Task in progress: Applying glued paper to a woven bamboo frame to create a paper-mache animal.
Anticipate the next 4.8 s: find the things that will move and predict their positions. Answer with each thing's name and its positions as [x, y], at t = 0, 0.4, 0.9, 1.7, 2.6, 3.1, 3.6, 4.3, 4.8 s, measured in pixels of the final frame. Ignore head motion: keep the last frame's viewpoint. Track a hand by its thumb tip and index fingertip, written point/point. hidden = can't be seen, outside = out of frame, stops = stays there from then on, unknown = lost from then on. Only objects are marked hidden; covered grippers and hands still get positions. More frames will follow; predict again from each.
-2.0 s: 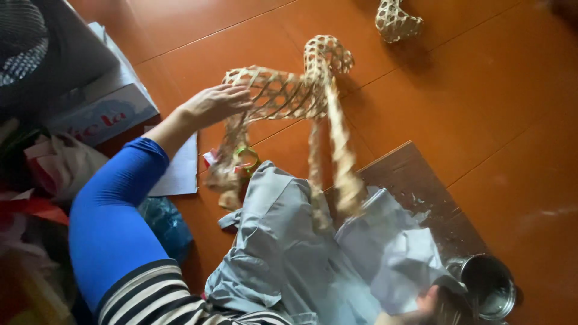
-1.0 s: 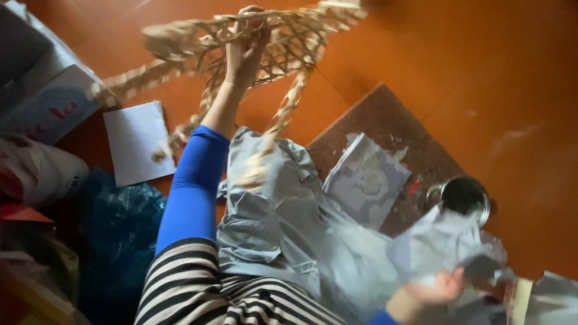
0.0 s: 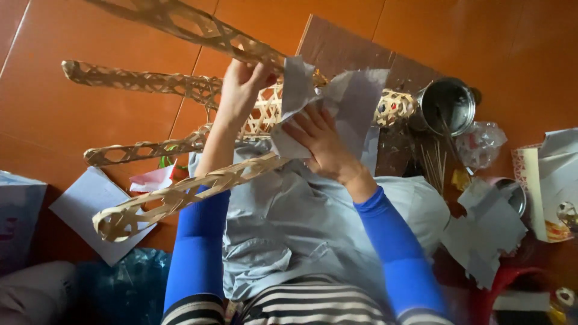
woven bamboo animal frame: [266, 112] [251, 101] [238, 105] [242, 108] [232, 106] [228, 111] [248, 113] [238, 109] [231, 103]
glue-soaked grey paper sheet: [330, 108] [326, 107] [318, 110] [327, 114] [317, 105] [312, 110] [311, 108] [318, 95] [316, 92]
left hand: [269, 66]/[271, 61] [278, 116]/[273, 110] [271, 113]/[268, 107] [279, 96]/[273, 101] [275, 95]/[269, 99] [275, 83]/[266, 67] [292, 74]/[289, 64] [297, 115]/[297, 92] [291, 86]/[295, 79]
right hand: [295, 157]/[282, 126] [308, 153]/[287, 125] [307, 154]/[285, 131] [373, 98]/[393, 84] [309, 132]/[312, 100] [303, 137]/[305, 88] [301, 139]/[305, 83] [310, 130]/[307, 84] [298, 127]/[303, 82]

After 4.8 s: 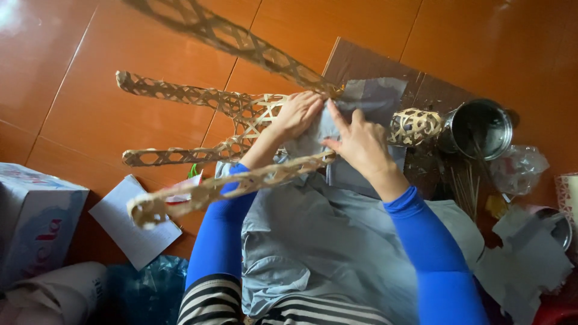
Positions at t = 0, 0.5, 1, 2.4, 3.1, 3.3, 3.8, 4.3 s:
woven bamboo animal frame: [262, 119] [270, 118] [268, 113] [273, 110] [275, 117] [270, 117] [270, 120] [281, 130]
glue-soaked grey paper sheet: [343, 110] [338, 91] [335, 88] [338, 84] [339, 84] [334, 89] [334, 90] [339, 129]
left hand: [318, 104]/[323, 97] [302, 92]/[299, 77] [303, 127]/[290, 115] [289, 128]/[292, 119] [334, 121]/[332, 97] [344, 139]/[332, 114] [330, 141]/[332, 132] [343, 118]/[348, 89]
right hand: [325, 142]/[330, 101] [347, 79]/[361, 53] [349, 67]/[360, 44] [347, 65]/[356, 44] [348, 67]/[355, 50] [345, 67]/[352, 48] [343, 71]/[351, 51] [352, 127]/[370, 97]

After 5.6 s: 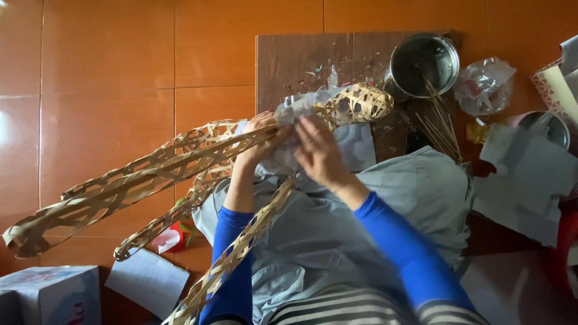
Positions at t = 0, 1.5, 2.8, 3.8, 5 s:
woven bamboo animal frame: [230, 149] [231, 147] [212, 160] [222, 167] [115, 81]
glue-soaked grey paper sheet: [291, 131] [245, 81] [240, 78] [232, 73] [154, 76]
left hand: [291, 130]/[284, 128] [167, 70]/[209, 54] [153, 74]/[176, 59] [140, 80]/[167, 75] [173, 124]/[185, 118]
right hand: [307, 137]/[307, 120] [279, 165]/[289, 106] [301, 137]/[291, 102] [316, 132]/[311, 115] [241, 130]/[233, 123]

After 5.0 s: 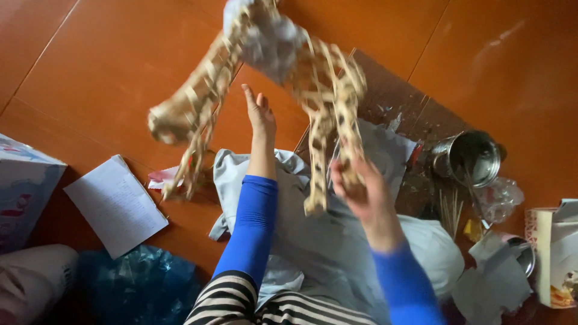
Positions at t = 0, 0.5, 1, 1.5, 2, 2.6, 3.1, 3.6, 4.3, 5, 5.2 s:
woven bamboo animal frame: [303, 61] [296, 73] stops
glue-soaked grey paper sheet: [269, 43] hidden hidden hidden hidden hidden hidden [261, 23] stops
pair of glue applicator sticks: [471, 188] [471, 188] [471, 188] [473, 179] [460, 183] [378, 188] [343, 158] [387, 181] [370, 217] [392, 177] [395, 199]
left hand: [243, 90]/[251, 88] [231, 96]/[240, 94] [344, 176]/[342, 169] [327, 173]/[324, 174] [332, 166]/[330, 164] [331, 166]/[328, 161] [333, 166]/[335, 169] [327, 166]/[331, 167] [327, 167]/[330, 168] stops
right hand: [355, 158]/[342, 143] [337, 191]/[330, 185] [334, 211]/[331, 210] [470, 196]/[491, 181] [467, 203]/[468, 202] [395, 218]/[397, 204] [346, 200]/[356, 178] [390, 213]/[389, 211] [393, 243]/[393, 238] [400, 210]/[403, 201] [402, 230]/[404, 220]

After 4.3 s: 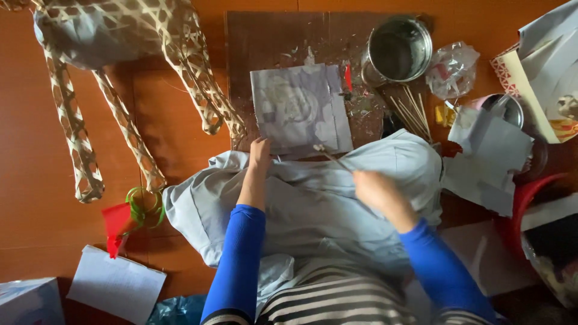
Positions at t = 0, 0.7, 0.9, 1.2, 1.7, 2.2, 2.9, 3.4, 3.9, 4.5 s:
woven bamboo animal frame: [125, 27] [125, 27] [125, 27] [125, 27] [125, 27] [125, 27] [119, 91] [83, 104] [23, 128] [81, 87]
glue-soaked grey paper sheet: [90, 41] [90, 41] [90, 41] [90, 41] [90, 41] [90, 41] [90, 41] [123, 66] [116, 81] [133, 73]
pair of glue applicator sticks: [334, 159] [329, 112] [342, 131] [396, 65] [407, 78] stops
white handwritten paper sheet: hidden hidden hidden hidden hidden hidden hidden [421, 209] [256, 146] [250, 124]
left hand: [271, 138]/[276, 136] [273, 138]/[277, 137] [273, 139]/[277, 136] [274, 148]/[268, 133] [265, 140]/[255, 129] [270, 137]/[271, 132] [222, 134]/[222, 130] [232, 131]/[234, 130] [233, 147]/[237, 138] [218, 100]/[223, 108]
right hand: [362, 172]/[360, 166] [349, 138]/[348, 128] [359, 157]/[357, 146] [400, 93]/[405, 85] [446, 131]/[448, 126] [476, 206]/[478, 214] [527, 165]/[537, 163] [401, 211]/[403, 202] [236, 103]/[244, 94] [225, 58]/[234, 56]

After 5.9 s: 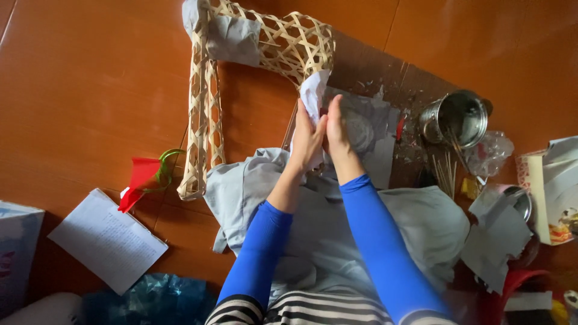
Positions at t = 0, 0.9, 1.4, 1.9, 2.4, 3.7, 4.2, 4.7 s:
woven bamboo animal frame: [264, 42] [291, 39] [292, 44] [285, 43] [293, 46] [269, 27] [259, 30] [259, 27]
white handwritten paper sheet: [312, 108] [319, 120] [318, 106] [312, 108] [314, 108] [300, 102] stops
torn paper scrap: hidden hidden hidden [328, 152] hidden [358, 108] [349, 127] [344, 136]
left hand: [322, 116]/[302, 94] [325, 119]/[315, 99] [300, 113]/[321, 117] [307, 110]/[315, 108] [306, 110]/[318, 113] [289, 103]/[309, 117] [293, 102]/[314, 115] [293, 103]/[313, 114]
right hand: [337, 96]/[315, 96] [333, 145]/[328, 143] [321, 135]/[323, 122] [331, 155]/[330, 149] [310, 166]/[303, 166] [364, 131]/[368, 130] [353, 158]/[351, 146] [352, 153]/[353, 144]

